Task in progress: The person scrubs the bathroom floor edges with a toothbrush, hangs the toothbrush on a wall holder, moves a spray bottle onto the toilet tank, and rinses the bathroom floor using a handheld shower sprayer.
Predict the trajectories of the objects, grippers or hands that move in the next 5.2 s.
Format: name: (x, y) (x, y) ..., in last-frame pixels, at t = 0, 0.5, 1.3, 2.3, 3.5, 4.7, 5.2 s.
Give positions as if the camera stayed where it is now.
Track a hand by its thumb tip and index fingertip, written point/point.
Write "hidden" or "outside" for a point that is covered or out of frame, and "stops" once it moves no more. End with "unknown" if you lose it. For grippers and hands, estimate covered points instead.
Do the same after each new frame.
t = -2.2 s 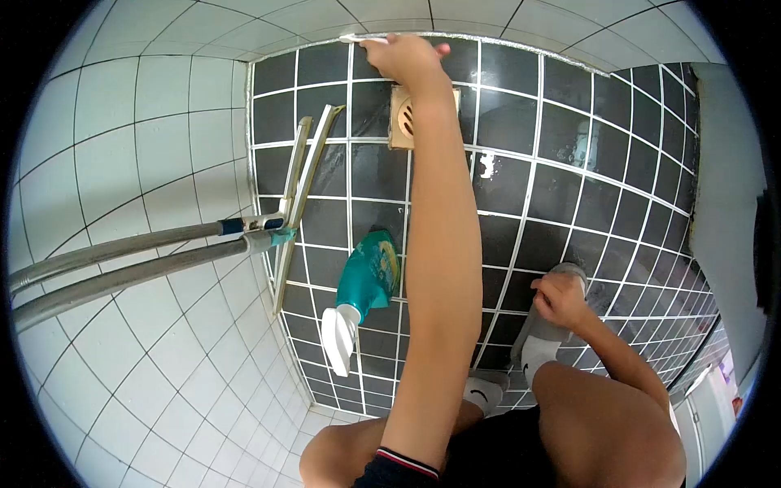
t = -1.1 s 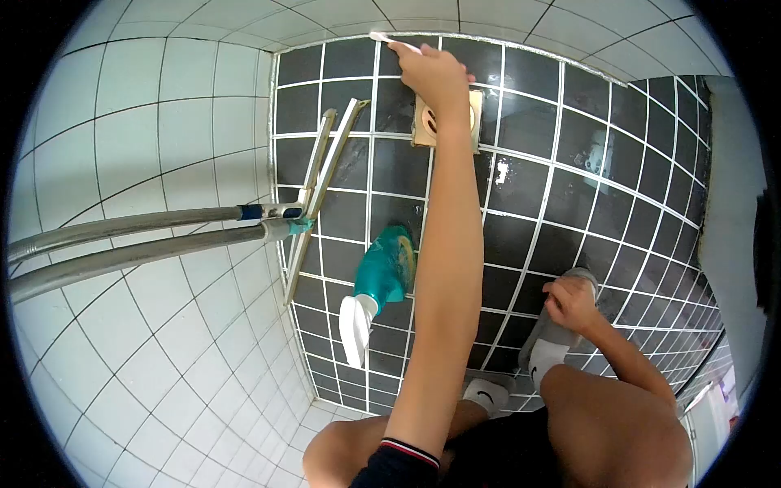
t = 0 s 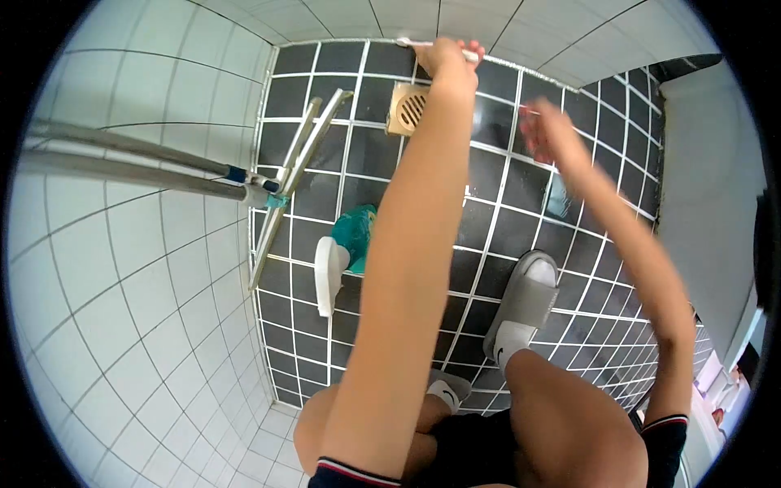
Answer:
white and pink toothbrush: (437, 48) (449, 65) (297, 49) (323, 44) (321, 45) (347, 39) (362, 36)
left hand: (444, 45)/(433, 42) (510, 202)/(484, 162) (392, 367)/(408, 344) (390, 393)/(402, 377) (207, 170)/(233, 156) (113, 132)/(94, 133) (165, 205)/(153, 201)
right hand: (526, 113)/(518, 125) (433, 57)/(443, 74) (315, 56)/(315, 50) (332, 55)/(337, 53) (335, 56)/(340, 58) (363, 47)/(366, 47) (377, 41)/(379, 39)

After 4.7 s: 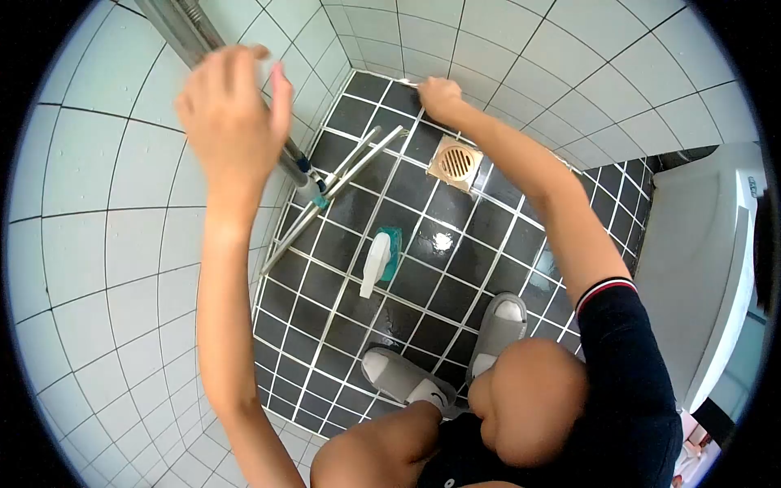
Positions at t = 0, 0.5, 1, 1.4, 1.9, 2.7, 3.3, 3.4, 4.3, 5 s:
white and pink toothbrush: (419, 87) (431, 89) (371, 77) (365, 69) (356, 66) (388, 75) (392, 80) (378, 75) (360, 65) (369, 38)
left hand: (279, 70)/(265, 58) (276, 154)/(277, 144) (233, 209)/(223, 188) (230, 242)/(217, 219) (312, 146)/(313, 127) (250, 76)/(235, 70) (242, 142)/(233, 135) (243, 162)/(236, 160) (249, 215)/(249, 209) (251, 217)/(249, 207)
right hand: (429, 98)/(430, 99) (442, 98)/(442, 95) (394, 78)/(374, 73) (376, 68)/(366, 64) (368, 65)/(366, 62) (395, 82)/(397, 82) (401, 79)/(396, 76) (396, 77)/(390, 74) (376, 59)/(358, 57) (390, 29)/(361, 28)

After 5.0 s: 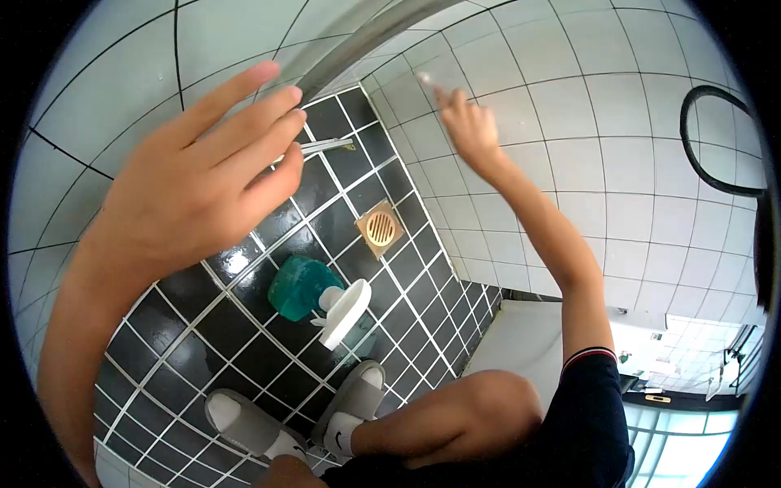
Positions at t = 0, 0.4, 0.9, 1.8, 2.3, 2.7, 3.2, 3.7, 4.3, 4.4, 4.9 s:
white and pink toothbrush: (439, 91) (430, 96) (422, 101) (405, 95) (343, 111) (364, 113) (438, 185) (456, 267) (458, 267) (459, 273) (459, 276)
left hand: (269, 166)/(280, 150) (280, 166)/(304, 143) (248, 191)/(283, 162) (245, 243)/(289, 210) (239, 247)/(289, 218) (258, 248)/(310, 217) (360, 234)/(406, 213) (435, 265)/(481, 239) (506, 286)/(533, 256) (510, 285)/(537, 255) (497, 269)/(522, 243)
right hand: (461, 103)/(446, 79) (450, 106)/(441, 85) (429, 119)/(426, 99) (406, 112)/(407, 93) (341, 123)/(340, 122) (360, 130)/(358, 121) (445, 210)/(438, 185) (452, 282)/(455, 256) (456, 281)/(459, 262) (457, 285)/(457, 266) (458, 289)/(458, 269)

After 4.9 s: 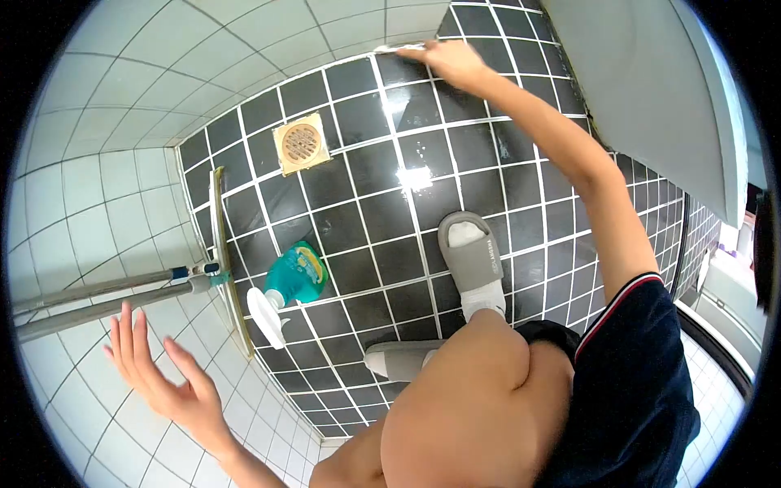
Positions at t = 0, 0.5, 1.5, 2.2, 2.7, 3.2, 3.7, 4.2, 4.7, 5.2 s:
white and pink toothbrush: (410, 49) (399, 55) (459, 48) (528, 108) (496, 116) (421, 148) (340, 152) (319, 150) (319, 142) (436, 48)
left hand: (158, 341)/(134, 312) (314, 248)/(338, 183) unknown
right hand: (432, 58)/(399, 48) (415, 66)/(386, 53) (477, 61)/(448, 45) (535, 121)/(527, 102) (500, 134)/(494, 116) (435, 169)/(422, 145) (360, 170)/(345, 152) (342, 162)/(323, 146) (343, 150)/(313, 136) (463, 56)/(424, 43)

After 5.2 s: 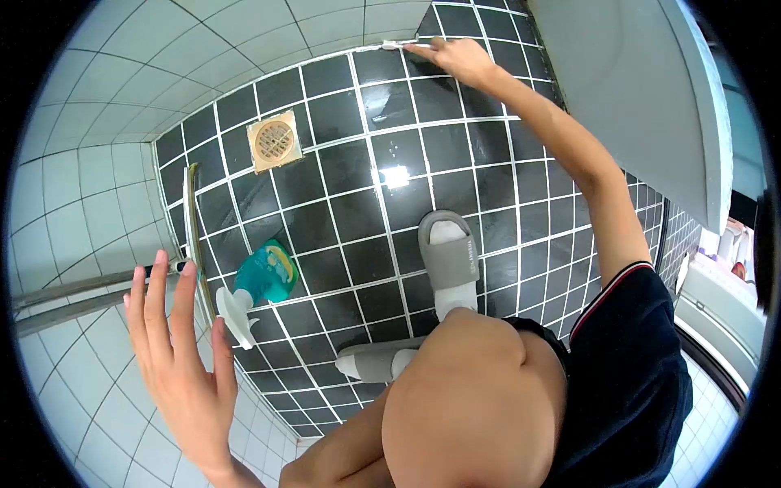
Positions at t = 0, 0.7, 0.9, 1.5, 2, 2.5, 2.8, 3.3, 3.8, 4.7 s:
white and pink toothbrush: (415, 46) (454, 37) (429, 87) (355, 52) (334, 57) (333, 56) (361, 49) (334, 57) (387, 49) (435, 56)
left hand: (203, 328)/(187, 268) (351, 133)/(335, 110) (445, 97)/(420, 111) (360, 54)/(332, 64) (339, 60)/(309, 74) (341, 56)/(310, 73) (343, 57)/(315, 72) (342, 59)/(313, 75) (382, 53)/(351, 65) (445, 67)/(437, 80)
right hand: (442, 56)/(403, 42) (467, 61)/(453, 39) (438, 108)/(436, 102) (521, 255)/(515, 239) (507, 270)/(502, 256) (507, 271)/(502, 257) (507, 269)/(503, 256) (509, 270)/(504, 257) (507, 272)/(503, 260) (508, 156)/(501, 151)

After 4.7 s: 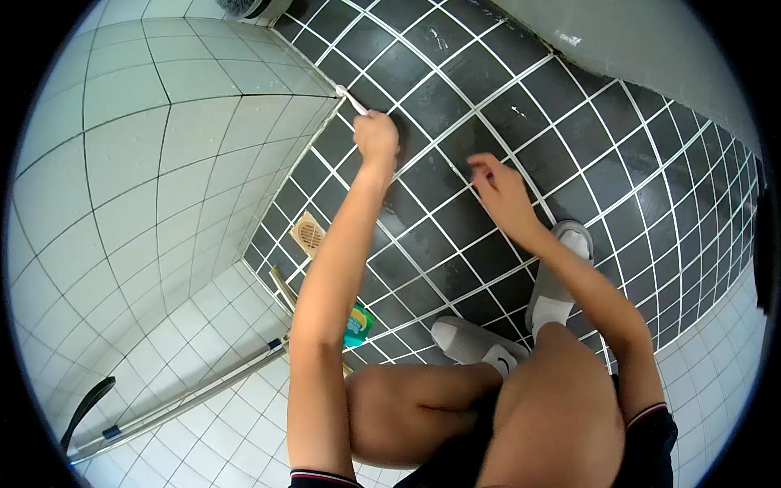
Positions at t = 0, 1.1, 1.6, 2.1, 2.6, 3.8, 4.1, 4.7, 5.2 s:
white and pink toothbrush: (360, 109) (347, 41) (295, 45) (310, 57) (333, 76) (349, 97) (352, 100) (314, 63) (271, 30)
left hand: (374, 112)/(382, 124) (381, 303)/(390, 285) (379, 242)/(380, 229) (379, 105)/(363, 92) (359, 124)/(344, 112) (367, 151)/(356, 137) (372, 146)/(360, 133) (380, 159)/(369, 147) (367, 168)/(358, 157)
right hand: (478, 172)/(474, 165) (366, 52)/(366, 45) (310, 52)/(306, 41) (324, 66)/(321, 59) (352, 82)/(339, 69) (363, 111)/(352, 92) (367, 110)/(355, 90) (336, 80)/(320, 62) (286, 46)/(277, 28)

